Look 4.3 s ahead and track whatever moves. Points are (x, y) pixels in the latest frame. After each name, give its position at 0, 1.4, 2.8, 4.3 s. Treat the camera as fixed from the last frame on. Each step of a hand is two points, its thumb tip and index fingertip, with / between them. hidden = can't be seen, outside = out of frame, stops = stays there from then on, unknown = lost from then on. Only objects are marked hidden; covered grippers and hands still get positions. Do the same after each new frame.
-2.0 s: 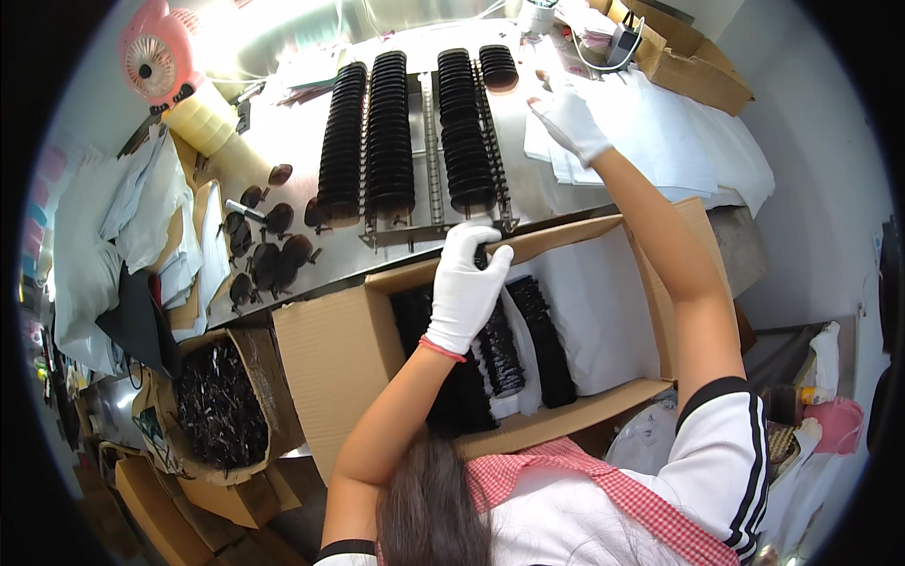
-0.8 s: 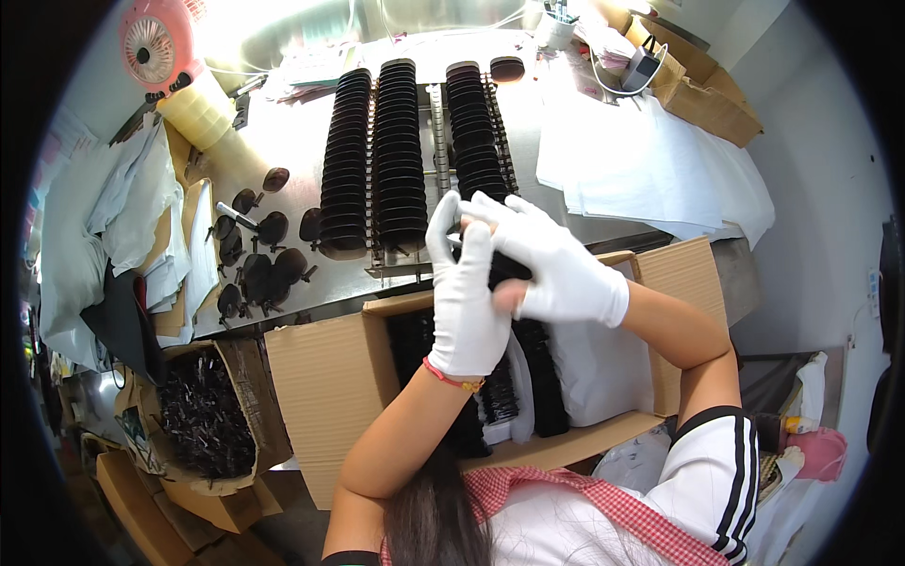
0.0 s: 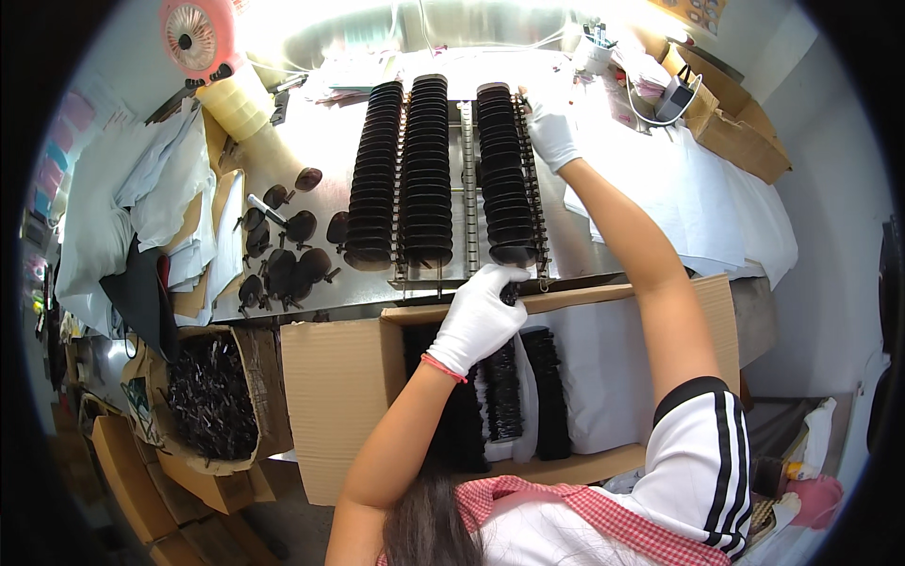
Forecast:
short stack of dark lenses: (511, 293) (545, 320) (533, 332) hidden
small bunch of dark lenses: (511, 293) (545, 322) hidden hidden
long row of dark lenses: (503, 173) (503, 173) (503, 173) (488, 150)
left hand: (515, 301)/(522, 275) (535, 334)/(517, 304) (510, 336)/(516, 309) (494, 203)/(485, 159)
right hand: (528, 113)/(522, 95) (553, 327)/(550, 302) (546, 328)/(542, 318) (490, 306)/(503, 265)

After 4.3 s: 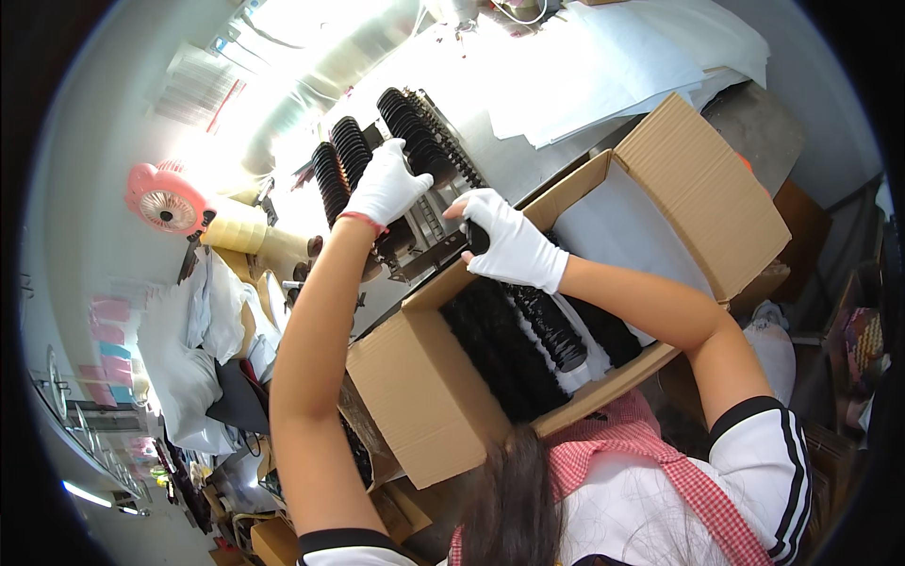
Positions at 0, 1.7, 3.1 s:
long row of dark lenses: (417, 141) (437, 221) (430, 230)
left hand: (432, 177)/(408, 151) (429, 141)/(425, 141) (415, 115)/(403, 89)
right hand: (470, 253)/(454, 217) (437, 239)/(427, 201) (439, 244)/(425, 219)

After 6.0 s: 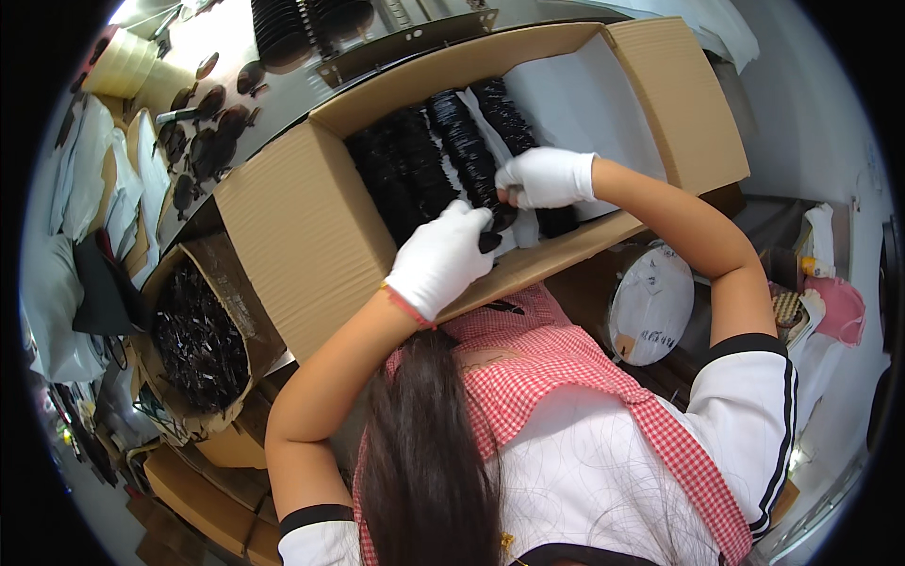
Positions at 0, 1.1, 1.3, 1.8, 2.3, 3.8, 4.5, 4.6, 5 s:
dark tinted lens: hidden hidden hidden hidden (344, 64) (200, 293) (211, 318) (212, 311) (197, 286)
pile of dark lenses with tabs: (206, 153) (206, 153) (206, 153) (206, 153) (206, 153) (206, 153) (224, 142) (221, 150) (183, 234)
left hand: (487, 253)/(483, 222) (505, 253)/(512, 197) (512, 244)/(516, 179) (458, 195)/(444, 136) (341, 104)/(306, 71) (160, 285)/(188, 249) (186, 301)/(198, 304) (186, 294)/(199, 296) (155, 282)/(183, 247)
right hand: (510, 202)/(502, 201) (527, 19)/(522, 13) outside outside (362, 18)/(333, 25) (183, 286)/(179, 273) (235, 149)/(218, 135) (227, 148)/(216, 140) (176, 236)/(183, 225)

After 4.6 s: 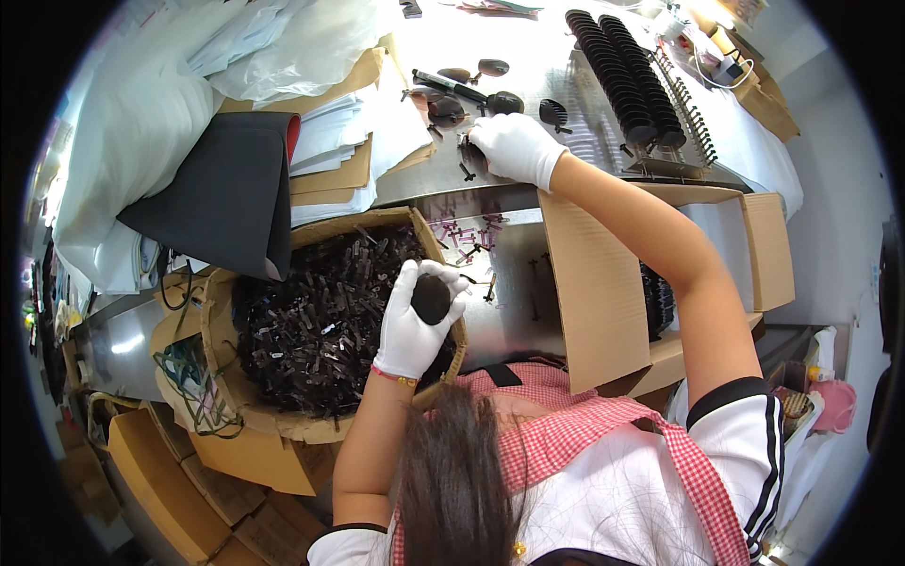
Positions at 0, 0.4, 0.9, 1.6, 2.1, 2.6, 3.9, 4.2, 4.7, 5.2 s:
dark tinted lens: (431, 299) (430, 262) (450, 307) (457, 342) (463, 370) (452, 389) (360, 389) (381, 358) (439, 250) (428, 306)
pile of dark lenses with tabs: (478, 150) (441, 200) (449, 304) (457, 343) (462, 371) (452, 389) hidden hidden hidden hidden
dark lenses with tabs: (526, 143) (526, 143) (526, 143) (526, 143) (526, 143) (526, 143) (526, 143) (521, 149) (512, 162) (513, 162)
left hand: (401, 264)/(433, 274) (376, 226)/(438, 212) (398, 260)/(449, 236) (486, 361)/(435, 269) (482, 376)/(463, 320) (459, 359)/(467, 358) (332, 388)/(361, 351) (335, 325)/(376, 326) (419, 209)/(446, 212) (380, 260)/(425, 264)
right hand: (492, 152)/(484, 138) (452, 196)/(440, 192) (442, 284)/(431, 258) (433, 333)/(441, 335) (434, 354)/(438, 360) (431, 357)/(428, 343) (377, 338)/(362, 328) (486, 181)/(502, 135) (509, 159)/(511, 149) (427, 294)/(407, 273)

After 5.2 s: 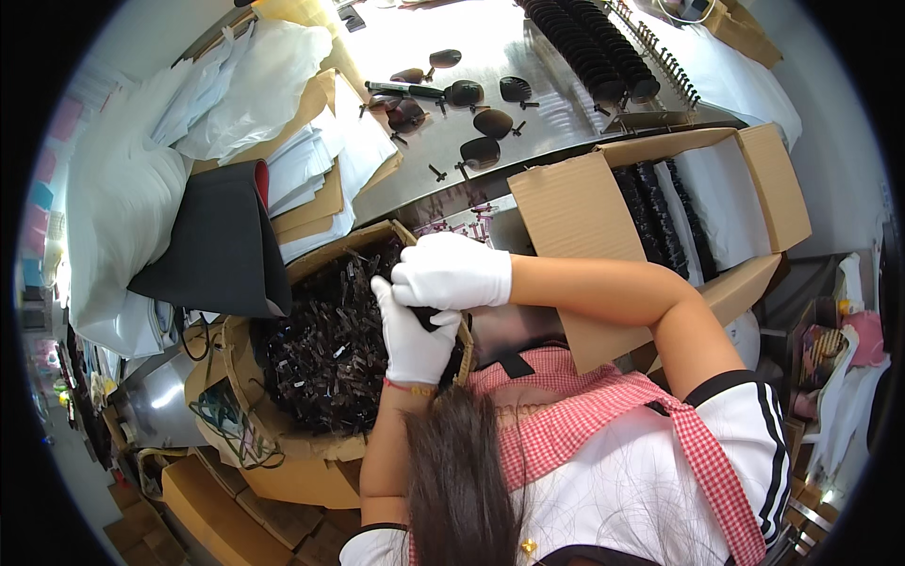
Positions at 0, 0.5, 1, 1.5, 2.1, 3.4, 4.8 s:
dark tinted lens: (426, 314) (425, 327) (453, 300) (412, 341) (421, 342) (445, 311) (435, 362)
dark lenses with tabs: (479, 153) (461, 175) (447, 279) hidden hidden hidden hidden
dark oval lens with tab: (462, 93) (462, 93) (462, 93) (462, 93) (456, 90) (443, 304) hidden
left hand: (370, 279)/(414, 274) (403, 300)/(413, 302) (401, 249)/(448, 244) (371, 319)/(399, 318) (385, 313)/(411, 312) (414, 285)/(432, 257) (404, 339)/(426, 335)
right hand: (423, 303)/(398, 286) (470, 180)/(463, 170) (434, 282)/(427, 263) (401, 323)/(368, 310) (428, 117)/(462, 100) (446, 288)/(435, 254) (390, 297)/(367, 260)

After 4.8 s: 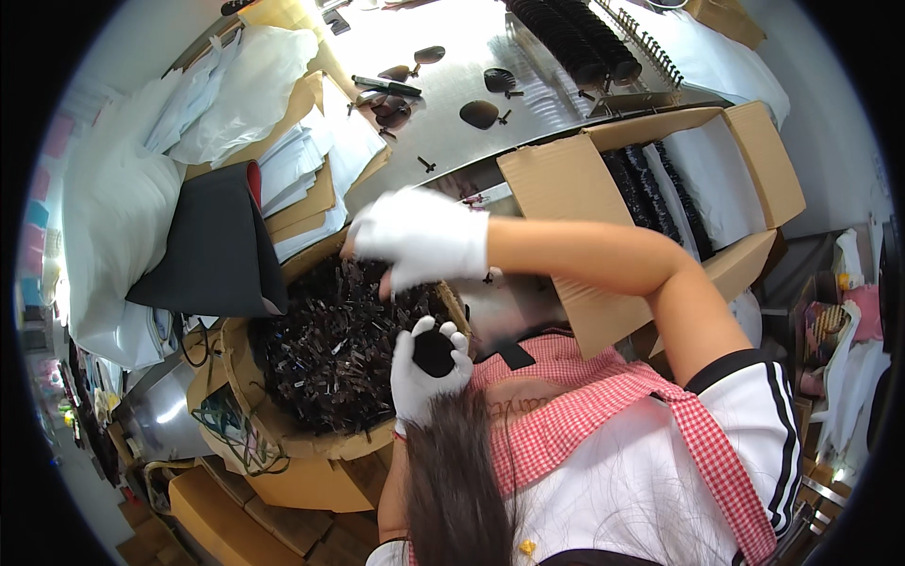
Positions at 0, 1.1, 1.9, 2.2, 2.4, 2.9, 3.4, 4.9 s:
dark tinted lens: (433, 352) (410, 318) (424, 267) (435, 256) (425, 283) (405, 346) (405, 316) (410, 353)
brown oval lens with tab: (479, 115) (406, 315) hidden hidden hidden hidden hidden hidden
dark oval lens with tab: (499, 81) (499, 81) (459, 152) (435, 245) (421, 278) hidden hidden hidden
brown lenses with tabs: (392, 113) (392, 113) (392, 113) (392, 113) (392, 113) (380, 115) (414, 139) (405, 351)
left hand: (401, 331)/(423, 325) (424, 292)/(391, 275) (396, 237)/(416, 237) (390, 218)/(432, 205) (378, 246)/(411, 233) (364, 330)/(385, 324) (378, 288)/(392, 285) (370, 317)/(390, 313)
right hand: (385, 288)/(360, 253) (400, 304)/(380, 292) (483, 162)/(454, 144) (445, 227)/(435, 214) (410, 260)/(406, 244) (358, 156)/(376, 123) (434, 145)/(426, 133) (393, 336)/(387, 326)

